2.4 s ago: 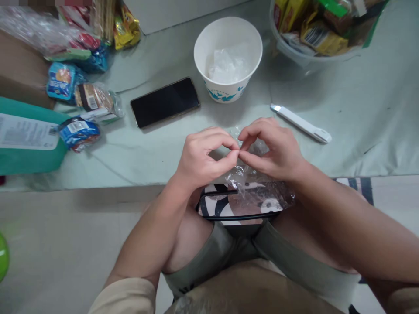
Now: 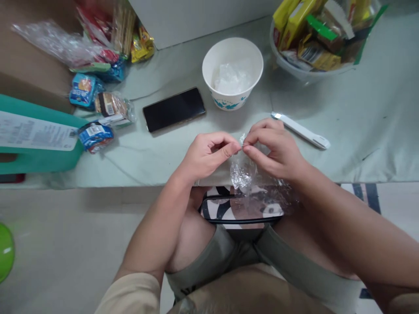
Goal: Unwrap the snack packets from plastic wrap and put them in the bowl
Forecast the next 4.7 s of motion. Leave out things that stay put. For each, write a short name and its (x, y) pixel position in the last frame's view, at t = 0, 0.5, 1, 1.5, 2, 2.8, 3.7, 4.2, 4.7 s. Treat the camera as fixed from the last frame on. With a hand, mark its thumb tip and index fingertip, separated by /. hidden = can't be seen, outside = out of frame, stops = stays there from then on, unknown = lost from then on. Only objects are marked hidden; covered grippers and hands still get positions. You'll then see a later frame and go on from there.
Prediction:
clear plastic wrap: (250, 175) (241, 170) (242, 170) (238, 172) (232, 163) (235, 159) (234, 159) (240, 148) (247, 151)
left hand: (248, 147)/(237, 155) (238, 137)/(224, 154) (243, 142)/(224, 146) (234, 159)/(224, 160) (235, 138)/(214, 146) (224, 134)/(216, 134) (230, 128)/(220, 135) (223, 115)/(220, 124) (249, 136)/(239, 119)
right hand: (241, 148)/(242, 152) (240, 145)/(241, 151) (241, 142)/(244, 149) (238, 147)/(242, 152) (237, 143)/(242, 150) (241, 139)/(248, 146) (242, 135)/(245, 139) (263, 114)/(264, 119) (255, 117)/(263, 106)

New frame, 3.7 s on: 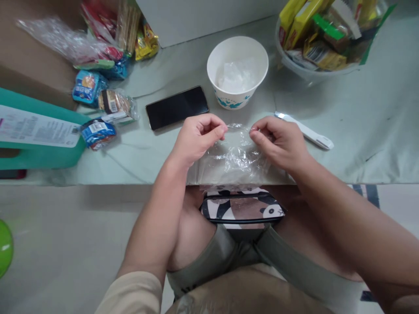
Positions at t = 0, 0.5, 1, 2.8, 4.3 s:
clear plastic wrap: (237, 158) (243, 147) (250, 150) (246, 150) (240, 127)
left hand: (234, 126)/(223, 134) (227, 114)/(223, 122) (253, 135)/(243, 118) (239, 127)/(231, 135) (214, 108)/(222, 103)
right hand: (246, 134)/(249, 138) (268, 113)/(268, 118) (259, 115)/(267, 105) (256, 142)/(271, 114) (252, 124)/(275, 91)

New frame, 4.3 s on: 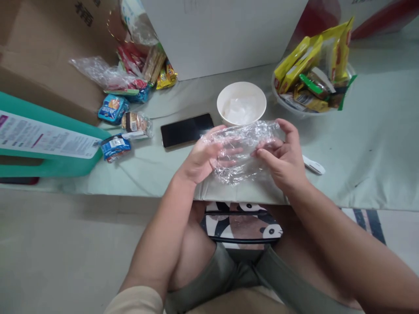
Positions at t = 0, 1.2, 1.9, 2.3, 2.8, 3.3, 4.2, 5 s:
clear plastic wrap: (244, 152) (237, 150) (243, 161) (241, 161) (244, 95) (268, 91) (331, 78) (331, 78)
white paper bowl with teal leaves: (242, 105) (242, 105) (242, 105) (242, 105) (242, 105) (239, 109) (244, 102) (278, 98)
clear bowl of yellow snack packets: (312, 84) (312, 84) (312, 84) (312, 84) (312, 84) (312, 84) (306, 84) outside
left hand: (224, 139)/(229, 131) (225, 150)/(220, 136) (243, 167)/(248, 151) (239, 163)/(243, 152) (225, 147)/(225, 146) (221, 136)/(222, 124) (241, 122)/(241, 111) (281, 115)/(278, 108)
right hand: (254, 150)/(273, 124) (247, 172)/(249, 140) (243, 175)/(242, 178) (240, 168)/(246, 150) (253, 112)/(248, 107) (217, 111)/(228, 114) (311, 115)/(324, 103) (412, 77)/outside

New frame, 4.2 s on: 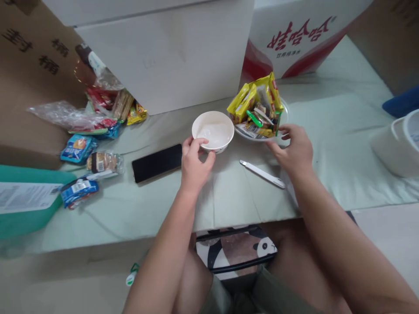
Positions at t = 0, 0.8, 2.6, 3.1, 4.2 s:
white paper bowl with teal leaves: (213, 133) (240, 127) (279, 114) stops
clear bowl of yellow snack packets: (259, 115) (352, 83) (377, 8) hidden hidden
left hand: (210, 152)/(209, 143) (242, 144)/(239, 138) unknown
right hand: (267, 140)/(275, 130) (330, 107)/(342, 110) (334, 47)/(329, 55) (178, 171)/(204, 175) (97, 100)/(107, 102)

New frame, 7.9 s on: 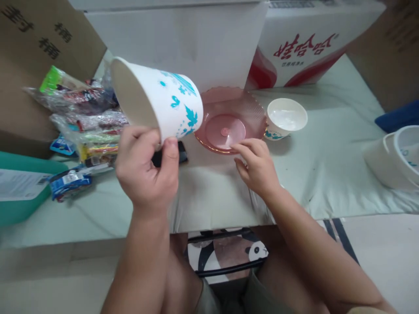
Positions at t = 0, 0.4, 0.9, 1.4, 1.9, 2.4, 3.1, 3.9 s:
white paper bowl with teal leaves: (157, 102) (405, 124) outside outside hidden hidden hidden hidden
plastic-wrapped green and yellow snack packets: (95, 145) (95, 145) (95, 145) (95, 145) (95, 145) (95, 145) (161, 145) (218, 167)
left hand: (174, 140)/(177, 145) (398, 154)/(410, 163) outside outside (246, 165)/(252, 157) (121, 168)/(124, 168) (152, 161)/(131, 141) (211, 159)/(203, 146)
right hand: (242, 155)/(233, 149) outside outside outside (348, 157)/(370, 149) (176, 173)/(176, 169) (155, 174)/(154, 151) (232, 178)/(231, 169)

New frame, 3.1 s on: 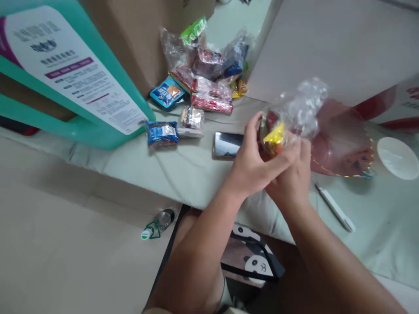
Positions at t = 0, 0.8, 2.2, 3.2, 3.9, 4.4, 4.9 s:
plastic-wrapped green and yellow snack packets: (280, 131) (297, 174) (288, 188) (289, 196) (295, 185) (290, 183) (276, 167)
left hand: (287, 145)/(271, 117) (319, 165)/(304, 149) (290, 179)/(301, 182) (291, 171)/(298, 175) (321, 183)/(310, 187) (311, 195)/(301, 187) (303, 173)/(288, 151)
right hand: (262, 157)/(270, 134) (328, 192)/(324, 182) (302, 203)/(295, 203) (309, 225)/(298, 209) (306, 194)/(304, 198) (318, 195)/(318, 194) (321, 199)/(330, 205)

